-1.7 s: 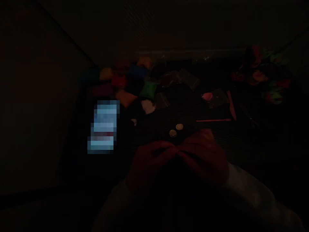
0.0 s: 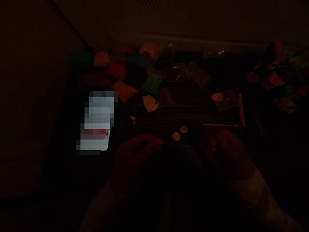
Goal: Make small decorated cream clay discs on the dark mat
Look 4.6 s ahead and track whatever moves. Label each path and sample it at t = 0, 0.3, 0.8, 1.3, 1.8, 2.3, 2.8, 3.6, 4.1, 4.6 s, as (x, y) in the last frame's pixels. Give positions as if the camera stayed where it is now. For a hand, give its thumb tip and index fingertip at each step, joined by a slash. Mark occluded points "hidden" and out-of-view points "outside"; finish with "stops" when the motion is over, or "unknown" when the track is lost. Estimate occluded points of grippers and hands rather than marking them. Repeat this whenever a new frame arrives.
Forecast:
small scrap of pink clay: (161, 142) (157, 140) (157, 139) (156, 139) (156, 139) (156, 139) (155, 139) (155, 136) (153, 136) (159, 128)
left hand: (158, 142)/(158, 142) (154, 139)/(156, 140) (153, 138)/(154, 138) (153, 137)/(155, 139) (153, 137)/(154, 138) (153, 137)/(154, 139) (153, 137)/(154, 139) (153, 135)/(150, 135) (155, 139)/(153, 132) (159, 134)/(162, 127)
right hand: (220, 140)/(216, 142) (224, 133)/(222, 143) (232, 131)/(225, 144) (234, 132)/(226, 143) (224, 139)/(223, 137) (224, 141)/(223, 141) (227, 137)/(223, 143) (226, 138)/(222, 142) (203, 141)/(200, 139) (195, 146)/(192, 143)

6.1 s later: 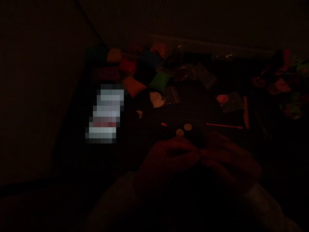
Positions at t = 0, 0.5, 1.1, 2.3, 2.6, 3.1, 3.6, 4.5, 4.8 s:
left hand: (198, 154)/(201, 158) (197, 150)/(198, 150) (182, 139)/(186, 140) (173, 135)/(177, 130) (173, 134)/(176, 129) (176, 133)/(177, 129) (175, 130)/(175, 128) (174, 131)/(174, 129) (172, 129)/(172, 126)
right hand: (203, 164)/(200, 152) (201, 157)/(195, 147) (203, 150)/(196, 139) (185, 141)/(185, 136) stops

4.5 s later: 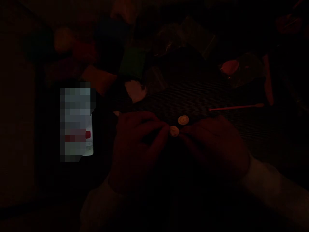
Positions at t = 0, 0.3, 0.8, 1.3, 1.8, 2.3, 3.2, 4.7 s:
cream clay disc with smiley face: (174, 131) (174, 131) (174, 131) (174, 131) (174, 131) (174, 131) (174, 131) (181, 145)
small scrap of pink clay: hidden hidden (153, 122) (175, 173) (174, 168) (174, 168) (164, 159) hidden
left hand: (165, 129)/(166, 125) (162, 127)/(162, 122) (153, 128)/(152, 121) (172, 172)/(174, 168) (172, 166)/(173, 161) (171, 164)/(172, 159) (164, 159)/(164, 152) (186, 159)/(172, 124)
right hand: (183, 138)/(182, 132) (183, 138)/(181, 132) (190, 137)/(187, 131) (183, 173)/(179, 165) (182, 169)/(179, 162) (184, 169)/(180, 164) (199, 159)/(200, 157) (219, 165)/(220, 163)

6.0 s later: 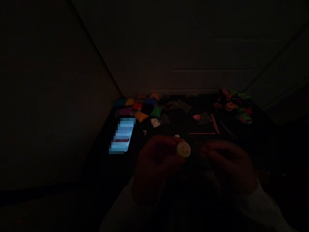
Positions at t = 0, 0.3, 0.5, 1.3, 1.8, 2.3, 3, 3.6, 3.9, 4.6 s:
cream clay disc with smiley face: (183, 150) (186, 165) (190, 171) (213, 205) (224, 218) (226, 219) (221, 211) (210, 187) (209, 189) (206, 182)
left hand: (183, 157)/(175, 147) (184, 174)/(175, 160) (187, 178)/(179, 165) (204, 215)/(198, 197) outside/(207, 204) (218, 228)/(208, 203) (218, 220)/(211, 199) (204, 193)/(202, 183) (200, 196)/(207, 186) (203, 195)/(197, 180)
right hand: (205, 153)/(205, 149) (223, 160)/(221, 157) (234, 166)/(231, 165) unknown

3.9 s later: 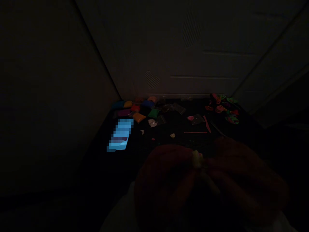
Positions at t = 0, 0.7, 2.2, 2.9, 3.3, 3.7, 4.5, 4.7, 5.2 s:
cream clay disc with smiley face: (197, 159) (195, 156) (169, 148) (176, 145) stops
small scrap of pink clay: (153, 139) (153, 139) (153, 139) hidden hidden hidden (171, 145) (170, 140) (171, 145)
left hand: (191, 172)/(195, 156) (193, 170)/(188, 153) (168, 152)/(165, 143) (161, 146)/(160, 140) (155, 142)/(157, 138) (157, 140)/(158, 138) (170, 163)/(171, 153) (170, 159)/(171, 149) (169, 156)/(168, 152)
right hand: (211, 176)/(208, 164) (210, 177)/(214, 150) (183, 154)/(180, 144) (178, 150)/(177, 142) (177, 147)/(177, 141) (180, 147)/(179, 139) (180, 155)/(173, 153) (179, 155)/(173, 154) (184, 152)/(181, 150)

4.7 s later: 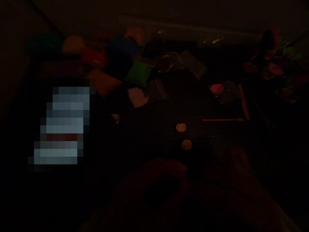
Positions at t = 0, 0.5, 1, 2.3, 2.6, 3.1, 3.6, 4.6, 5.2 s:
cream clay disc with smiley face: (186, 145) (186, 145) (186, 145) (186, 145) (186, 145) (186, 145) (186, 145) (191, 145) (204, 163)
small scrap of pink clay: (185, 169) (185, 177) (145, 139) (214, 172) (211, 171) (141, 135) stops
left hand: (178, 191)/(182, 171) (176, 182)/(172, 169) (146, 143)/(143, 133) (195, 190)/(213, 180) (193, 187)/(210, 175) (142, 140)/(140, 126) (177, 159)/(180, 138) (189, 151)/(192, 130) (202, 176)/(201, 151)
right hand: (200, 189)/(188, 190) (213, 186)/(212, 190) (234, 171)/(233, 182) (211, 179)/(201, 171) (209, 175)/(204, 174) (235, 157)/(237, 156) (232, 141)/(228, 136) (231, 142)/(225, 138) (227, 164)/(221, 157)

